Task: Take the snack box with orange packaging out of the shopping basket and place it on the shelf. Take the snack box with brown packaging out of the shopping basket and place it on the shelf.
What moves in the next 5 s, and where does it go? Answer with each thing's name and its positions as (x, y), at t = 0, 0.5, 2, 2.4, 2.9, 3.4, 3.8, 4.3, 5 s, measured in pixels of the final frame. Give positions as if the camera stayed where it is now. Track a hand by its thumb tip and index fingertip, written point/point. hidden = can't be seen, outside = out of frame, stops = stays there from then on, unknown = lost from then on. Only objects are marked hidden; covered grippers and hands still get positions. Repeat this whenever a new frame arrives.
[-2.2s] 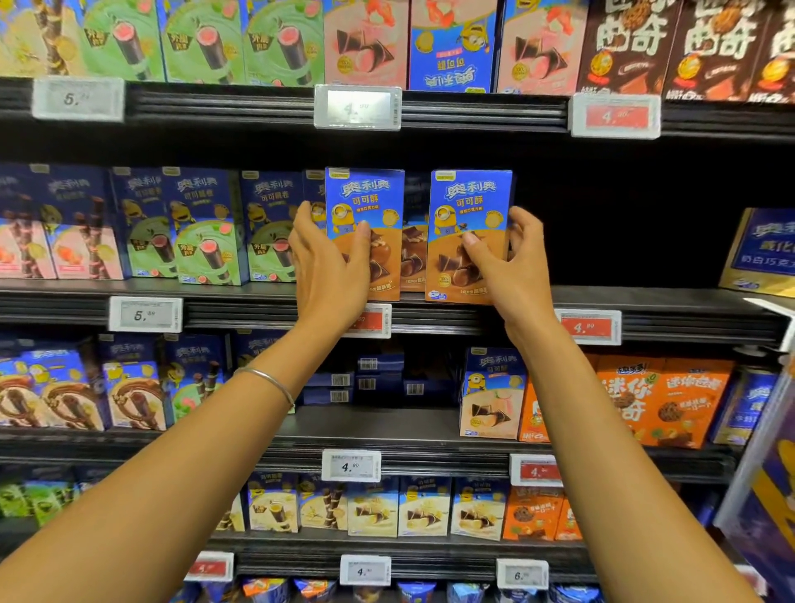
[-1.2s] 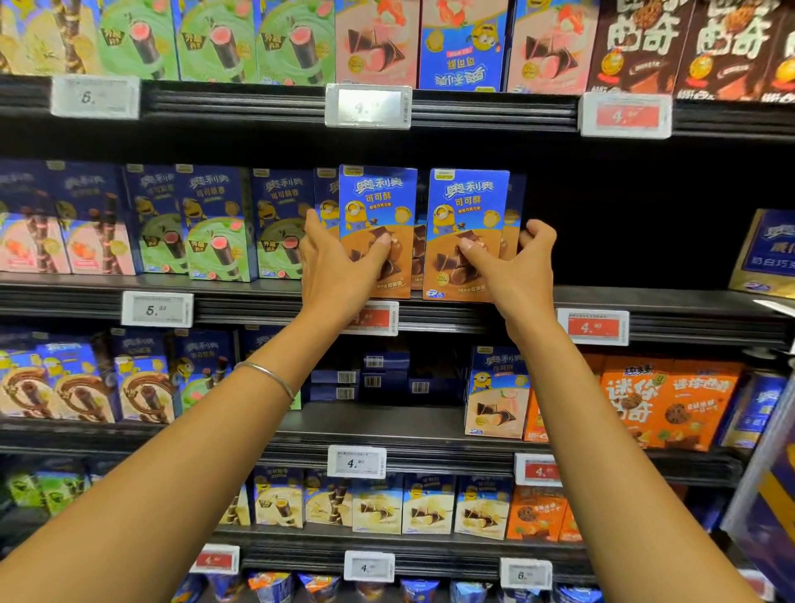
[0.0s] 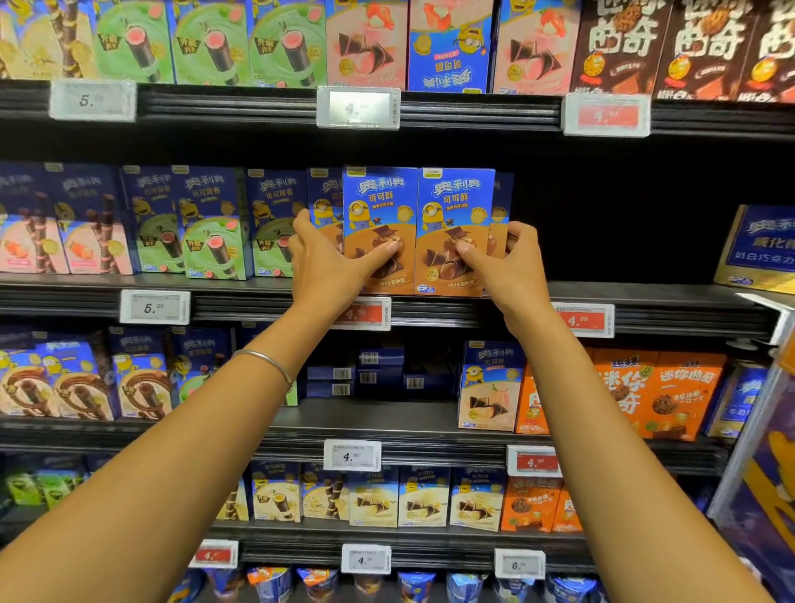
left hand: (395, 242)/(309, 209) (353, 233)/(290, 208) outside outside outside outside outside outside outside
right hand: (460, 244)/(497, 227) (471, 250)/(520, 227) outside outside outside outside outside outside outside

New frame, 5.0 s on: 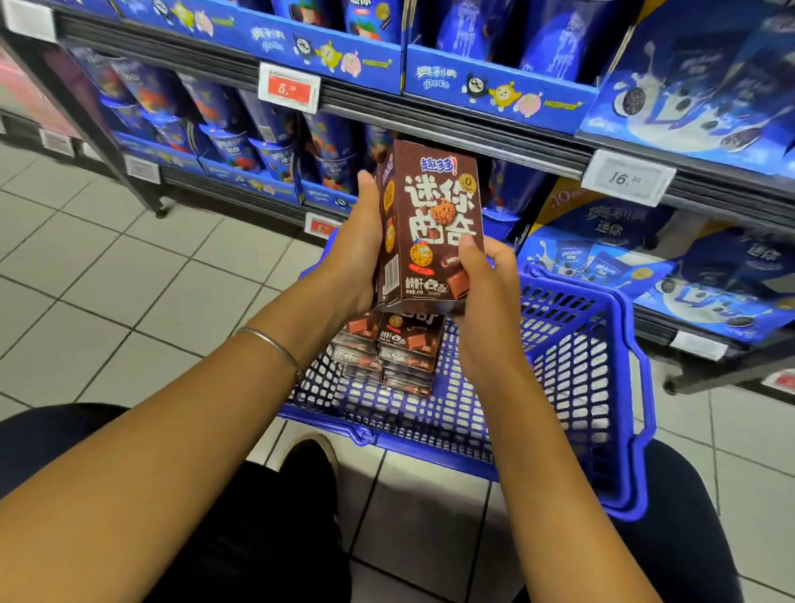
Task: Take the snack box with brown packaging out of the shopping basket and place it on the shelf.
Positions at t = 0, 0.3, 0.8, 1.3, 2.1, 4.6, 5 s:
brown mini cookie box: (381, 230) (386, 268) (419, 298) (414, 305) (397, 295) (425, 285) (430, 279)
brown mini cookie box: (434, 226) (435, 228) (432, 217) (424, 221) (400, 213) (429, 268) (436, 264)
brown mini cookie box: (411, 331) (411, 331) (411, 331) (417, 332) (498, 183) (437, 171) (429, 176)
brown mini cookie box: (359, 326) (359, 326) (359, 326) (359, 326) (359, 326) (539, 109) (503, 120)
left hand: (368, 174)/(425, 214) (378, 156)/(437, 206) (428, 185)/(440, 209) (412, 186)/(434, 210) (384, 163)/(408, 197) (386, 146)/(451, 183) (398, 144)/(454, 175)
right hand: (459, 240)/(458, 241) (465, 242)/(464, 241) (496, 252)/(471, 265) (429, 322)/(436, 327) (522, 199)/(517, 199) (574, 160)/(568, 154) (535, 154)/(516, 156)

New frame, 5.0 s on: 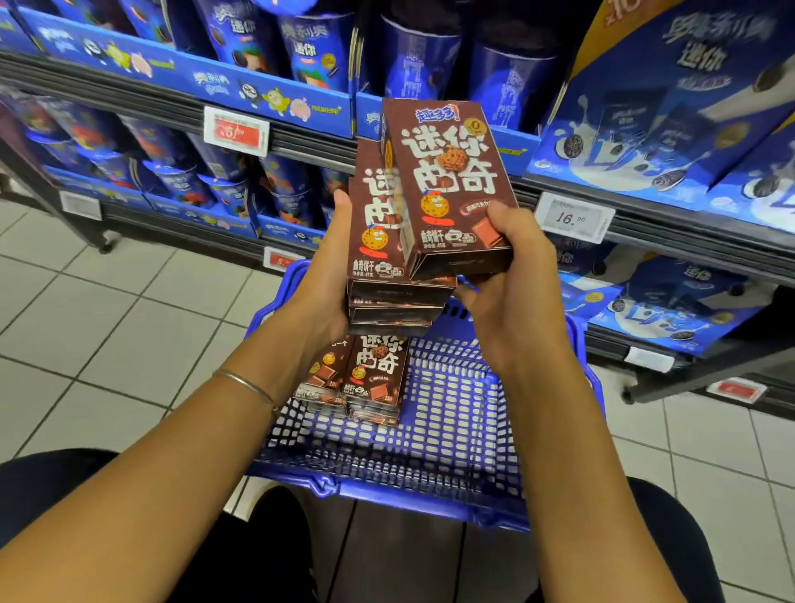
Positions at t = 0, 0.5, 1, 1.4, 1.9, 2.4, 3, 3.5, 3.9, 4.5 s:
brown mini cookie box: (390, 328) (318, 213) hidden hidden hidden hidden hidden hidden hidden hidden
brown mini cookie box: (395, 313) (324, 189) hidden hidden hidden hidden hidden hidden hidden hidden
brown mini cookie box: (383, 230) (282, 80) hidden hidden hidden hidden hidden hidden hidden hidden
brown mini cookie box: (450, 184) outside hidden hidden hidden hidden hidden hidden hidden hidden
left hand: (350, 194)/(409, 222) (245, 31)/(340, 27) unknown
right hand: (483, 211)/(466, 210) outside unknown

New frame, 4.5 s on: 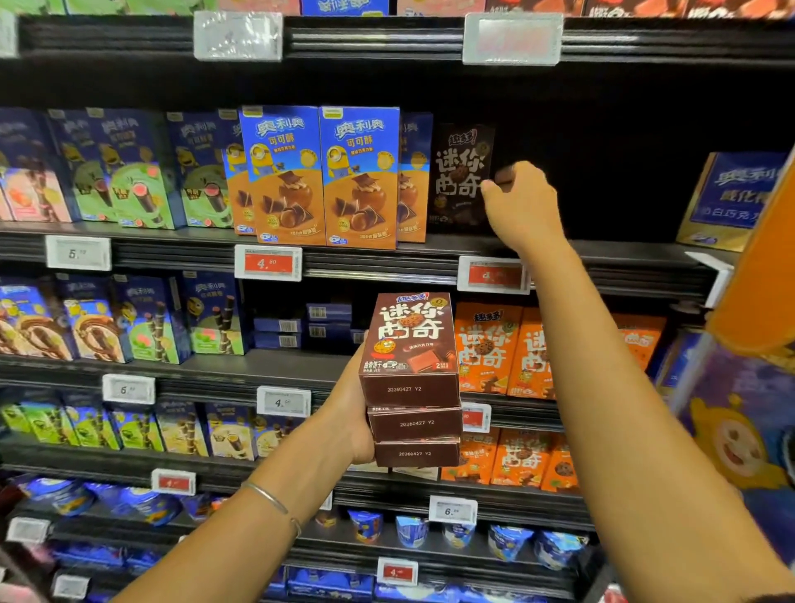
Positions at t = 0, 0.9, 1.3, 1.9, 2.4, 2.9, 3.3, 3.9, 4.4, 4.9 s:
brown mini cookie box: (417, 453) (417, 465) (437, 448) (452, 437) (452, 440) (445, 449) (434, 445) (415, 385) (460, 365) (459, 364)
brown mini cookie box: (415, 423) (407, 399) (429, 367) (446, 361) (444, 364) (441, 370) (427, 369) (481, 323) (596, 183) (589, 183)
brown mini cookie box: (411, 344) (445, 303) (530, 168) (528, 180) (521, 179) stops
left hand: (389, 334)/(423, 374) (368, 342)/(425, 370) (391, 326)/(439, 363) (411, 319)/(449, 353) (413, 324)/(449, 358) (403, 327)/(441, 355) (372, 327)/(428, 346) (401, 327)/(430, 350) (432, 323)/(448, 341) (436, 320)/(452, 337)
right hand: (489, 181)/(497, 179) (464, 293)/(463, 284) (545, 166)/(554, 153) (553, 187)/(552, 190) (538, 181)/(554, 161) (538, 180)/(532, 193) (429, 348)/(443, 358) (495, 298)/(496, 299) (614, 169)/(629, 165) (615, 190)/(630, 190)

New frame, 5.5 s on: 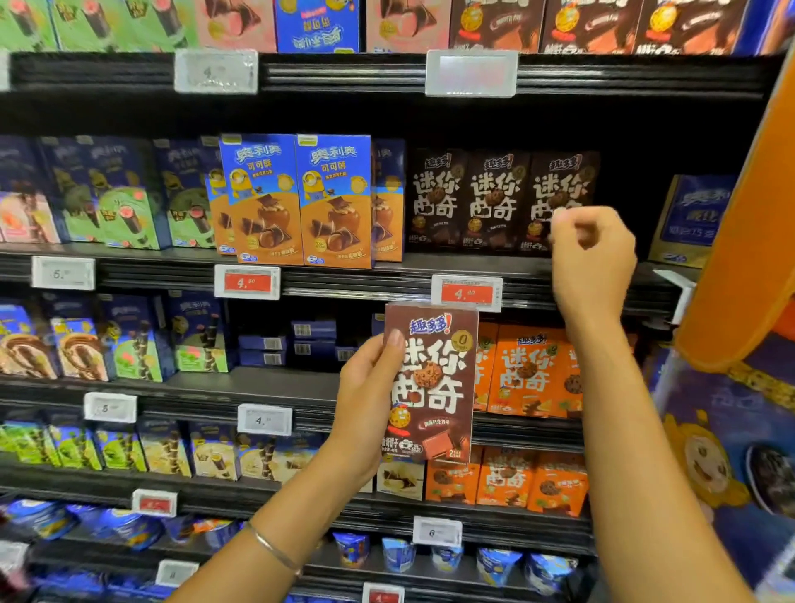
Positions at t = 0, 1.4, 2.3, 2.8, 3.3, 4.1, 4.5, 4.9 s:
brown mini cookie box: (429, 382) (450, 202) (429, 205) hidden hidden hidden hidden hidden
left hand: (402, 333)/(421, 342) (377, 202)/(355, 132) (375, 214)/(329, 131) outside outside outside outside outside
right hand: (567, 208)/(559, 219) (470, 211)/(483, 213) (447, 206)/(471, 198) outside outside outside outside outside

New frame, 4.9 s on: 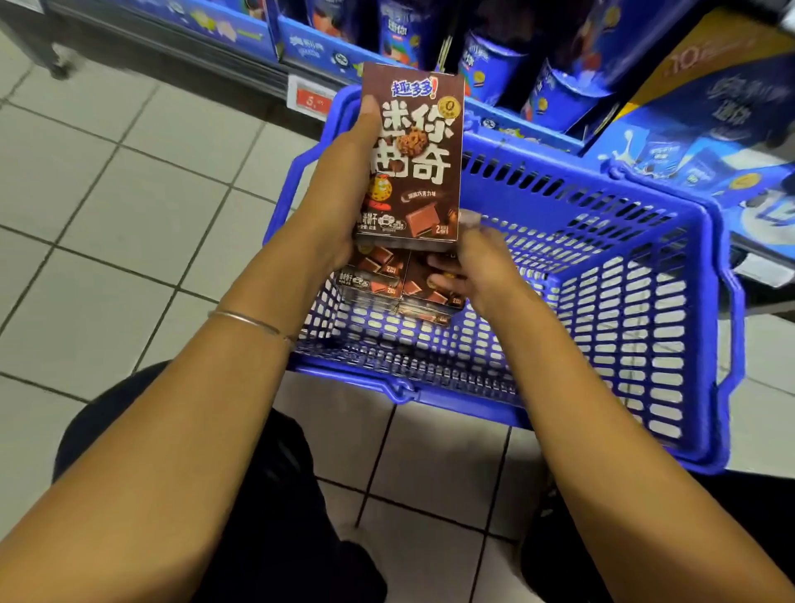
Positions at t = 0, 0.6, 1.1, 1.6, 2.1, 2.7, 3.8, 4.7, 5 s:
brown mini cookie box: (410, 155) (378, 141) (389, 162) (362, 125) (420, 249) (427, 253) (432, 246) (425, 234) (432, 233)
brown mini cookie box: (375, 264) (381, 253) (534, 158) (423, 149) (427, 148) (452, 154) (442, 232) (428, 218) (435, 218)
brown mini cookie box: (431, 281) (431, 281) (431, 281) (431, 281) (431, 281) (493, 258) (467, 96) (430, 72) (437, 74)
brown mini cookie box: hidden hidden (371, 274) (371, 274) (371, 274) (371, 274) (371, 274) (396, 267) (537, 208)
left hand: (375, 108)/(414, 140) (340, 100)/(381, 128) (355, 96)/(398, 141) (405, 104)/(440, 124) (411, 111)/(449, 144) (428, 108)/(459, 147) (378, 99)/(452, 129) (365, 103)/(418, 122) (371, 103)/(448, 121)
right hand: (444, 215)/(434, 223) (393, 223)/(419, 212) (552, 195)/(554, 179) (454, 171)/(457, 171) (477, 231)/(487, 242) (493, 256)/(506, 257) (586, 113)/(513, 148) (420, 250)/(438, 251) (572, 206)/(561, 209)

